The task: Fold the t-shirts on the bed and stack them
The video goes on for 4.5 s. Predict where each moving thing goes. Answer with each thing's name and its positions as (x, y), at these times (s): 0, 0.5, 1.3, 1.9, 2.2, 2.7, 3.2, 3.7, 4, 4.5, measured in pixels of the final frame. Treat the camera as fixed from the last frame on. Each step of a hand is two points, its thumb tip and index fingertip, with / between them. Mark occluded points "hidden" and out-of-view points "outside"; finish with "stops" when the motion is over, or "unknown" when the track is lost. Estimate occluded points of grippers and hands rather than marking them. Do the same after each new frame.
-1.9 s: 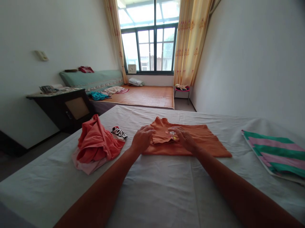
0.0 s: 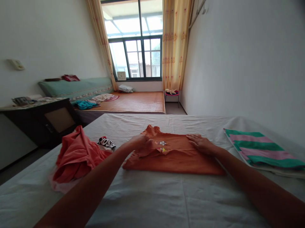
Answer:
rust-orange t-shirt: (174, 153) (177, 154) (175, 159) (174, 158) (175, 159) (170, 158) (173, 159) stops
left hand: (152, 142)/(151, 145) (153, 126)/(153, 127) (142, 155)/(144, 155) unknown
right hand: (189, 143)/(186, 137) (197, 137)/(198, 136) (209, 152)/(207, 153) (196, 145)/(194, 143) (201, 145)/(203, 146) (173, 150)/(165, 142) (158, 144)/(158, 144) (160, 143)/(159, 141) (150, 161)/(146, 151) (150, 159)/(146, 150)

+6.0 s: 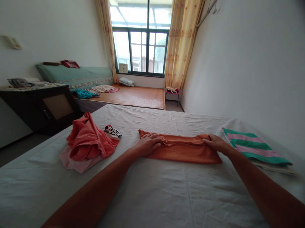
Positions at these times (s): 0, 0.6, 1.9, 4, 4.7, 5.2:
rust-orange t-shirt: (181, 148) (154, 145) (157, 146) (256, 146) stops
coral-red t-shirt with lettered sleeves: (90, 139) (90, 139) (90, 139) (90, 139) (118, 127) (167, 133)
left hand: (161, 144)/(165, 140) (144, 125)/(148, 134) (148, 137)/(148, 132) (139, 143)/(142, 140) (139, 109)/(142, 110) (178, 105)/(176, 105)
right hand: (202, 140)/(205, 142) (146, 128)/(148, 129) (168, 139)/(170, 131) (213, 145)/(210, 138) (184, 147)/(180, 140) (203, 132)/(197, 130)

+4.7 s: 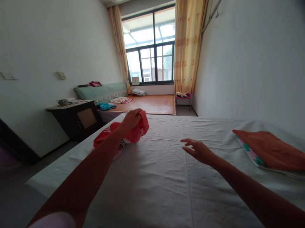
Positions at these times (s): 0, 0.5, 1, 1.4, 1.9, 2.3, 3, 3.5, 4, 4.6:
coral-red t-shirt with lettered sleeves: (126, 131) (166, 135) (169, 143) (168, 145) (175, 126) (178, 133) (173, 157) (170, 161) (172, 140) (175, 137)
left hand: (141, 116)/(144, 116) (169, 111)/(170, 110) (157, 144)/(159, 143) (154, 150)/(158, 150) (145, 107)/(143, 106) (164, 139)/(164, 138) (145, 144)/(147, 145) (148, 130)/(149, 125) (149, 121)/(150, 120) (145, 148)/(148, 150)
right hand: (184, 148)/(181, 142) (200, 133)/(196, 132) (207, 136)/(208, 126) (193, 138)/(191, 132) unknown

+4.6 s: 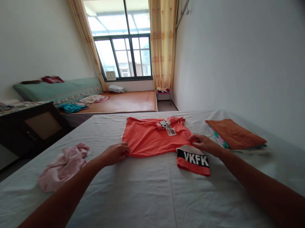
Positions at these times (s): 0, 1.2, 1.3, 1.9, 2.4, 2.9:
coral-red t-shirt with lettered sleeves: (156, 137) (151, 139) stops
left hand: (123, 155)/(126, 157) (165, 155)/(170, 152) (165, 156)/(170, 152) (166, 155)/(172, 152) (166, 154)/(172, 152) (166, 157)/(172, 154)
right hand: (193, 144)/(191, 142) (180, 114)/(180, 112) (182, 120)/(184, 123) (186, 127)/(182, 128) (190, 136)/(188, 132) (189, 127)/(188, 126)

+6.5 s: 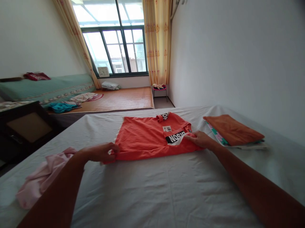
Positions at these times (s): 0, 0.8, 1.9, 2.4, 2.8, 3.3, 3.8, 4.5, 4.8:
coral-red t-shirt with lettered sleeves: (152, 137) (157, 132) (156, 140) stops
left hand: (115, 158)/(112, 158) (125, 140)/(122, 129) (116, 151)/(121, 145) (121, 140)/(121, 140) (137, 143)/(142, 140) (147, 155)/(151, 145) (148, 154)/(152, 145) (162, 136)/(164, 133) (171, 132)/(170, 126)
right hand: (185, 138)/(193, 144) (191, 133)/(191, 135) (198, 142)/(199, 145) (193, 129)/(192, 126) (186, 136)/(179, 131) (190, 138)/(187, 135) unknown

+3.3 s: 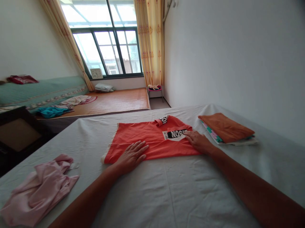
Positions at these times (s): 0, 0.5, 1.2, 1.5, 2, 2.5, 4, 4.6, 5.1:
left hand: (145, 157)/(149, 147) (146, 156)/(149, 147) (159, 137)/(160, 134) (168, 133)/(166, 127) (167, 133)/(166, 126) (167, 137)/(173, 139) (175, 146)/(177, 138) (174, 146)/(177, 138) (152, 130)/(152, 130)

